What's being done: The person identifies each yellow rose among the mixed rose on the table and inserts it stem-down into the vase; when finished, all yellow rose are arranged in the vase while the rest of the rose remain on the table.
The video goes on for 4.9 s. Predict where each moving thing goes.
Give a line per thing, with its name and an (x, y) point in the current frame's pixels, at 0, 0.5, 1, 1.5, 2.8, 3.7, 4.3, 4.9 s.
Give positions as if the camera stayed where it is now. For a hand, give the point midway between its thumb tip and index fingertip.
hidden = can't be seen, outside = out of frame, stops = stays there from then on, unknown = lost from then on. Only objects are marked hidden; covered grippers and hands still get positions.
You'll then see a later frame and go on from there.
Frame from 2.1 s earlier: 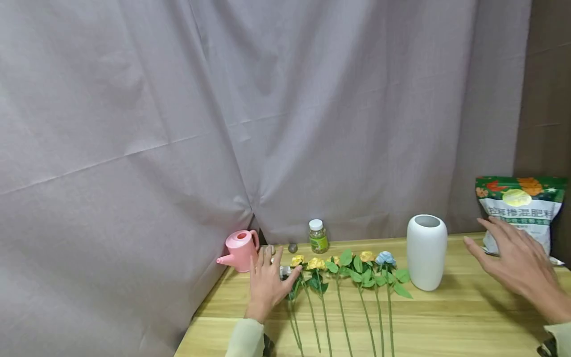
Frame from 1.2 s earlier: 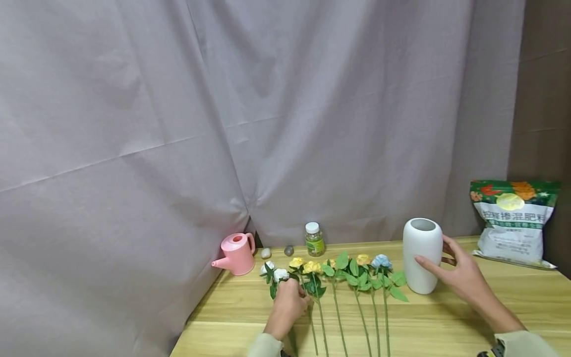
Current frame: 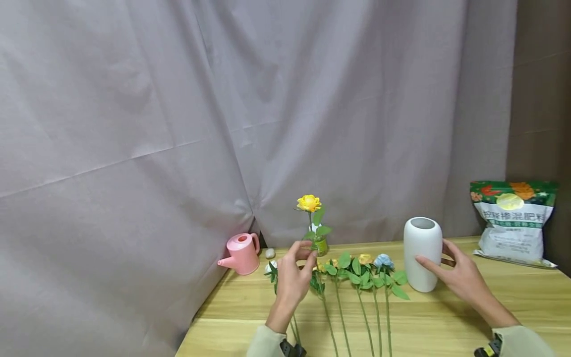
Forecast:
yellow rose: (309, 204) (339, 174) (364, 146) (383, 164) (439, 191) (440, 205) (438, 210) (438, 210)
left hand: (325, 247) (361, 215) (393, 185) (408, 199) (430, 216) (430, 218) (395, 224) (333, 265)

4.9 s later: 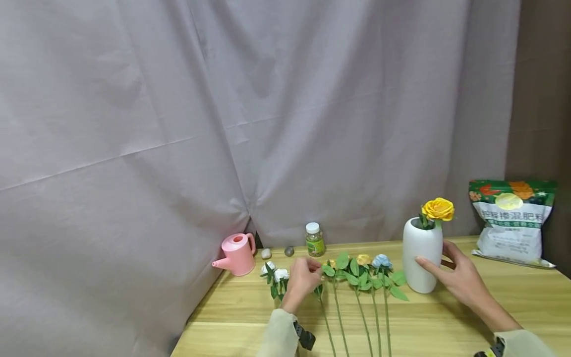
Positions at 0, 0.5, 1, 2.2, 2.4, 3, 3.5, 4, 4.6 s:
yellow rose: (311, 268) (312, 269) (312, 262) (333, 196) (334, 181) (342, 148) (377, 153) (396, 179) (410, 192)
left hand: (331, 267) (329, 286) (326, 278) (343, 218) (349, 204) (365, 167) (395, 174) (409, 195) (418, 210)

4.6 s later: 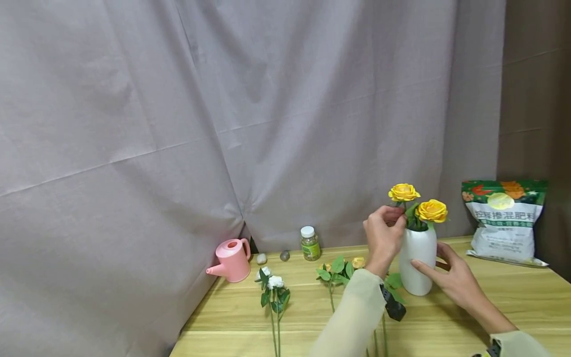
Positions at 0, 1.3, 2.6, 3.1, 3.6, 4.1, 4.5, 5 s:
yellow rose: (327, 268) (327, 268) (327, 268) (328, 264) (324, 231) (332, 176) (336, 151) (365, 167)
left hand: (411, 212) (382, 228) (339, 288) (338, 286) (341, 255) (354, 202) (364, 173) (388, 187)

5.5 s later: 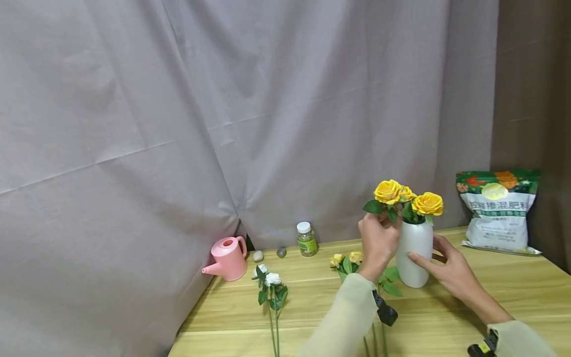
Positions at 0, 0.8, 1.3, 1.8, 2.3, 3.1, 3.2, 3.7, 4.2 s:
yellow rose: (388, 192) (394, 196) (401, 198) stops
yellow rose: (336, 261) (336, 261) (336, 261) (336, 261) (336, 261) (336, 261) (336, 260) (332, 253) (321, 188)
left hand: (407, 209) (402, 215) (404, 219) (408, 216) (373, 235) (358, 283) (360, 286) (356, 280) (354, 221)

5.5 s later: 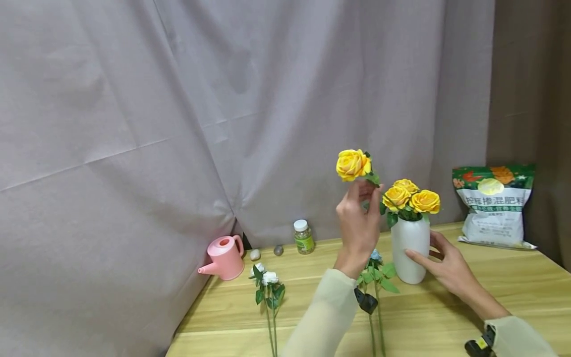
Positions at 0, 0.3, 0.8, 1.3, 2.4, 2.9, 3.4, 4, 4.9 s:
yellow rose: (352, 165) (383, 199) (393, 193) (390, 194) (392, 200) (386, 198) stops
left hand: (387, 187) (405, 210) (413, 215) (396, 206) (405, 208) (404, 211) (384, 228) (369, 282) (369, 280)

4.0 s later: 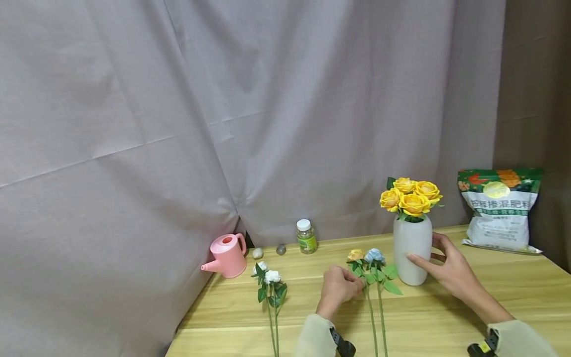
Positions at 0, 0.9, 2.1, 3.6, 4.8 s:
yellow rose: (355, 255) (355, 252) (345, 201) (422, 187) (445, 165)
left hand: (371, 283) (371, 281) (364, 242) (426, 209) (441, 194)

